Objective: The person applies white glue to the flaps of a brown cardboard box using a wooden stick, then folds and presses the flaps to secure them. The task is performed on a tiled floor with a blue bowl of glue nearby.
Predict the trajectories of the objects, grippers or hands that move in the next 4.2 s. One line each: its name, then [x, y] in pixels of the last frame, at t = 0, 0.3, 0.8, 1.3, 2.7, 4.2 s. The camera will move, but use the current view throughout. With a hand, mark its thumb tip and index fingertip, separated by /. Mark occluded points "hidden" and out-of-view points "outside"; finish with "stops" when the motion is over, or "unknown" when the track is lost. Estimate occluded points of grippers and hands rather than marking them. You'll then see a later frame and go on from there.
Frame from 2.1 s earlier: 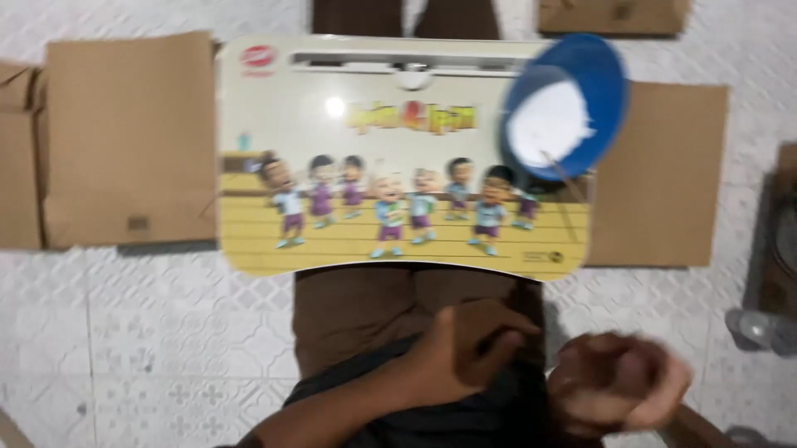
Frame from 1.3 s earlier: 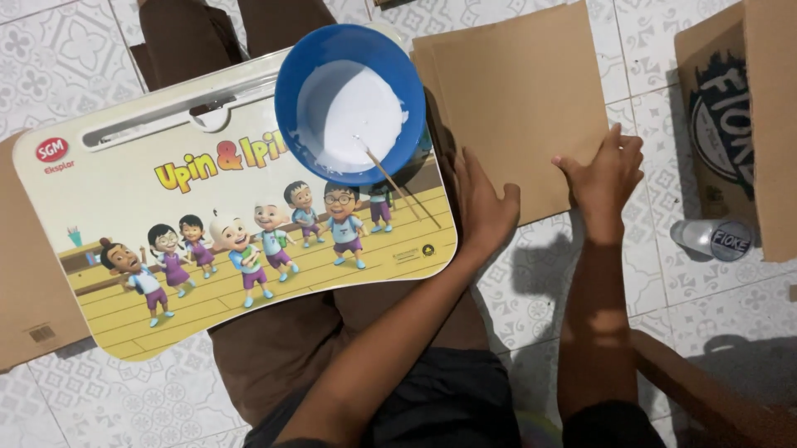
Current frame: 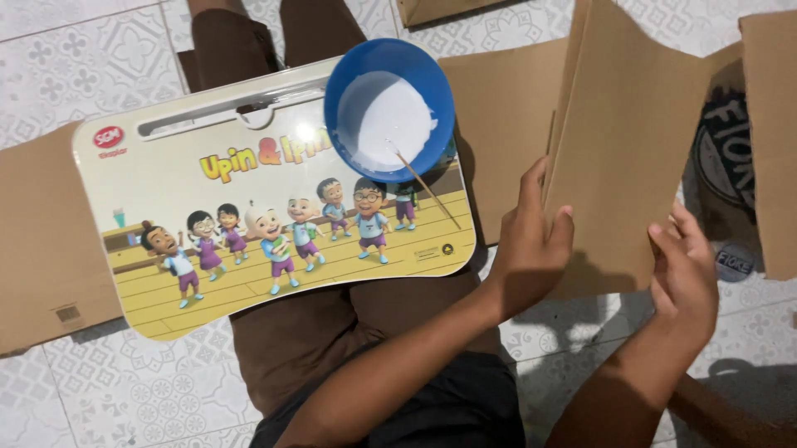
brown paper bag: [623, 162] [634, 161] [683, 151] [560, 140] [284, 148] [300, 163]
left hand: [565, 213]/[550, 164] [555, 200]/[508, 143] [634, 205]/[599, 144] [563, 187]/[572, 167] [158, 250]/[104, 219] [180, 259]/[170, 261]
right hand: [655, 226]/[664, 197] [677, 231]/[708, 192] [707, 242]/[781, 209] [655, 211]/[680, 179] [322, 285]/[329, 245] [295, 312]/[287, 260]

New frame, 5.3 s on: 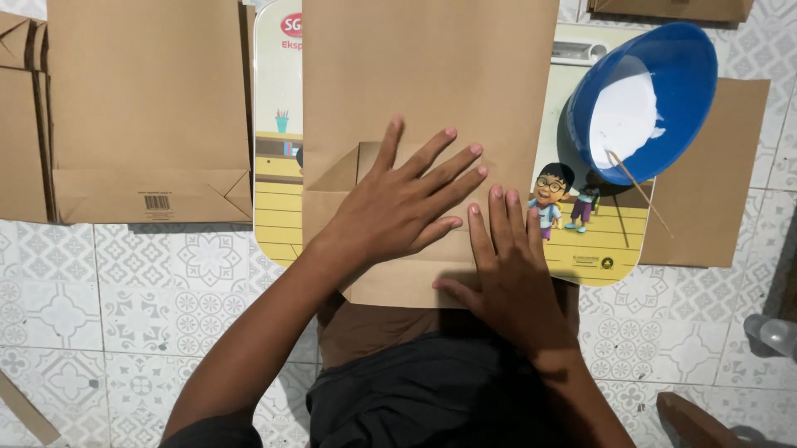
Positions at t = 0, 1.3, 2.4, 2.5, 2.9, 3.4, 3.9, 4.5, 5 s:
wooden glue stick: [640, 192] [665, 179] [671, 164] [690, 162] [681, 164] [692, 169] [695, 164] [708, 178] [564, 215]
left hand: [465, 223]/[488, 169] [465, 219]/[491, 171] [464, 217]/[489, 171] [464, 218]/[489, 172] [464, 218]/[487, 172] [464, 218]/[488, 172] [463, 218]/[486, 172] [463, 217]/[479, 183] [464, 217]/[483, 183]
right hand: [433, 281]/[471, 210] [693, 192]/[696, 190] [688, 152]/[692, 160] [715, 152]/[715, 166] [691, 152]/[698, 159] [692, 154]/[694, 151] [699, 158]/[708, 159] [711, 175]/[731, 187] [566, 209]/[571, 215]

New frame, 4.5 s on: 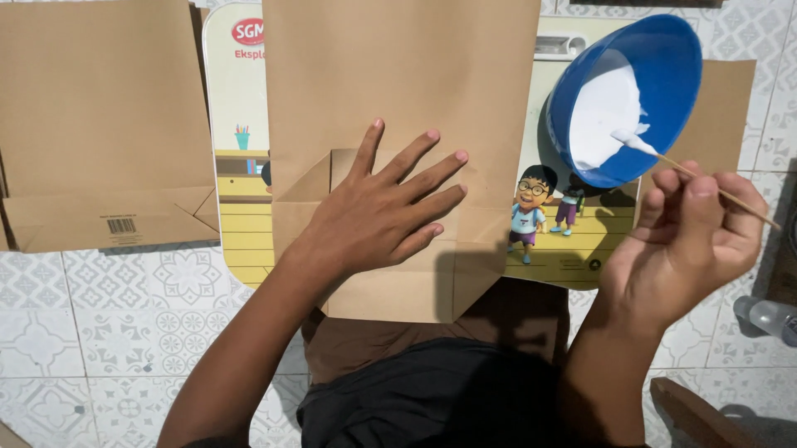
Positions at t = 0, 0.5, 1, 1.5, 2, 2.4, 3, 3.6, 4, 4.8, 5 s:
wooden glue stick: [697, 179] [549, 221] [537, 213] [538, 214] [540, 217] [542, 223] [549, 232] [551, 235] stops
right hand: [700, 177]/[722, 188] [551, 215]/[556, 222] [537, 208]/[540, 212] [542, 208]/[544, 214] [541, 212]/[545, 217] [542, 214]/[545, 219] [550, 224]/[550, 225] [553, 226]/[552, 226] [552, 233]/[553, 233] stops

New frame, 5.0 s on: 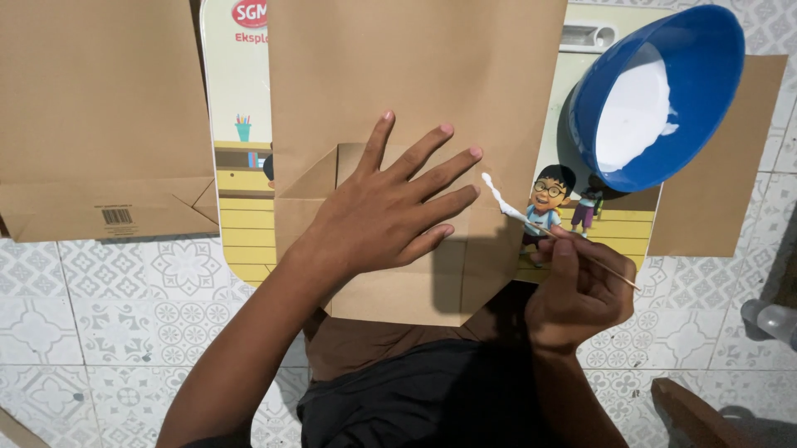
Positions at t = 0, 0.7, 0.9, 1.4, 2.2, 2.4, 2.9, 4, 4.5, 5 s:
wooden glue stick: [568, 245] [618, 277] [626, 287] [484, 243] [405, 216] [399, 214] [391, 215] [393, 210] [403, 206] [407, 204]
left hand: [454, 229]/[472, 191] [461, 230]/[477, 192] [453, 236]/[477, 192] [344, 220]/[333, 194] [325, 226]/[302, 207] stops
right hand: [569, 238]/[570, 239] [631, 281]/[631, 280] [639, 287]/[640, 288] [480, 244]/[501, 242] [389, 208]/[402, 213] [385, 208]/[394, 210] [372, 210]/[383, 208] [375, 203]/[383, 203] [384, 199]/[395, 199] [390, 199]/[402, 200]

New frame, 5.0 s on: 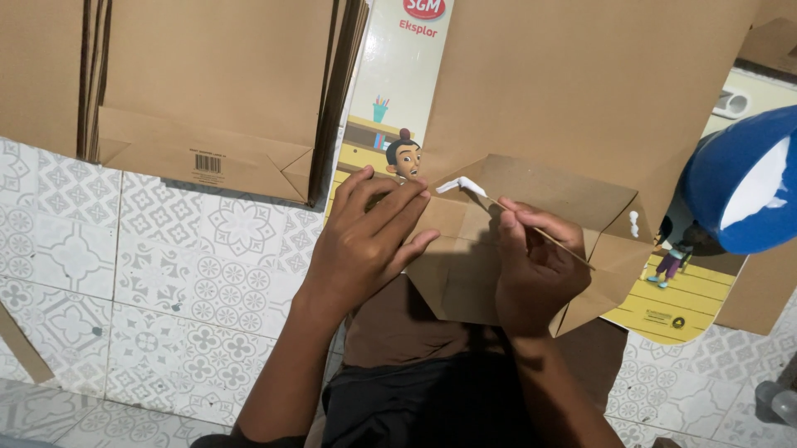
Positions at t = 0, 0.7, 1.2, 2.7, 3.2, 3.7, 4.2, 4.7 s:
wooden glue stick: [527, 223] [533, 220] [528, 223] [544, 232] [611, 296] [671, 324] [692, 298] [682, 273]
left hand: [438, 225]/[427, 197] [438, 225]/[427, 198] [437, 226]/[426, 198] [438, 227]/[425, 199] [463, 245]/[452, 229] [563, 268]/[582, 231] [546, 269]/[611, 237] [547, 274]/[611, 234]
right hand: [509, 214]/[524, 218] [520, 212]/[529, 217] [513, 215]/[522, 218] [529, 224]/[538, 218] [603, 295]/[612, 291] [656, 313]/[666, 315] [680, 274]/[685, 277] [662, 246]/[670, 249]

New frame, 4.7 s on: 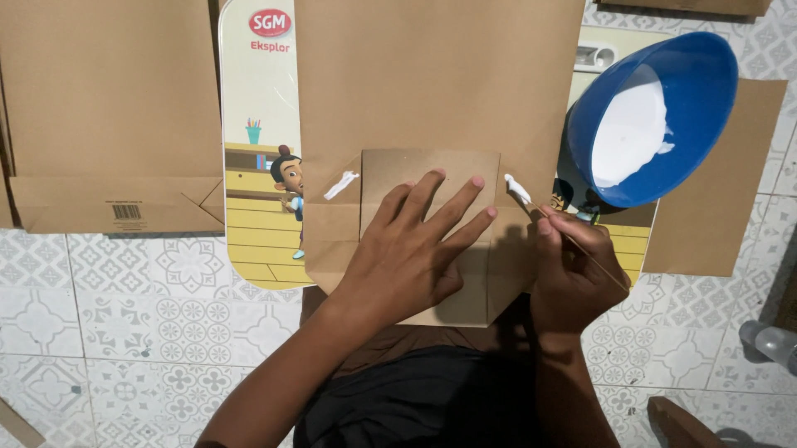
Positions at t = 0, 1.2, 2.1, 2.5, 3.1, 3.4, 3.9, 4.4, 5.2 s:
wooden glue stick: [569, 238] [582, 244] [589, 254] [600, 262] [605, 270] [695, 293] [664, 221] [649, 229] [649, 229]
left hand: [450, 262]/[492, 212] [451, 261]/[489, 213] [455, 264]/[492, 213] [454, 262]/[491, 211] [454, 261]/[492, 212] [454, 264]/[491, 211] [448, 255]/[488, 208] [452, 254]/[489, 205] [324, 221]/[283, 153]
right hand: [548, 214]/[553, 216] [565, 226]/[569, 227] [570, 236]/[578, 239] [586, 248]/[588, 244] [586, 256]/[591, 250] [688, 275]/[685, 288] [649, 209]/[657, 194] [697, 313]/[719, 258] [508, 224]/[547, 176]

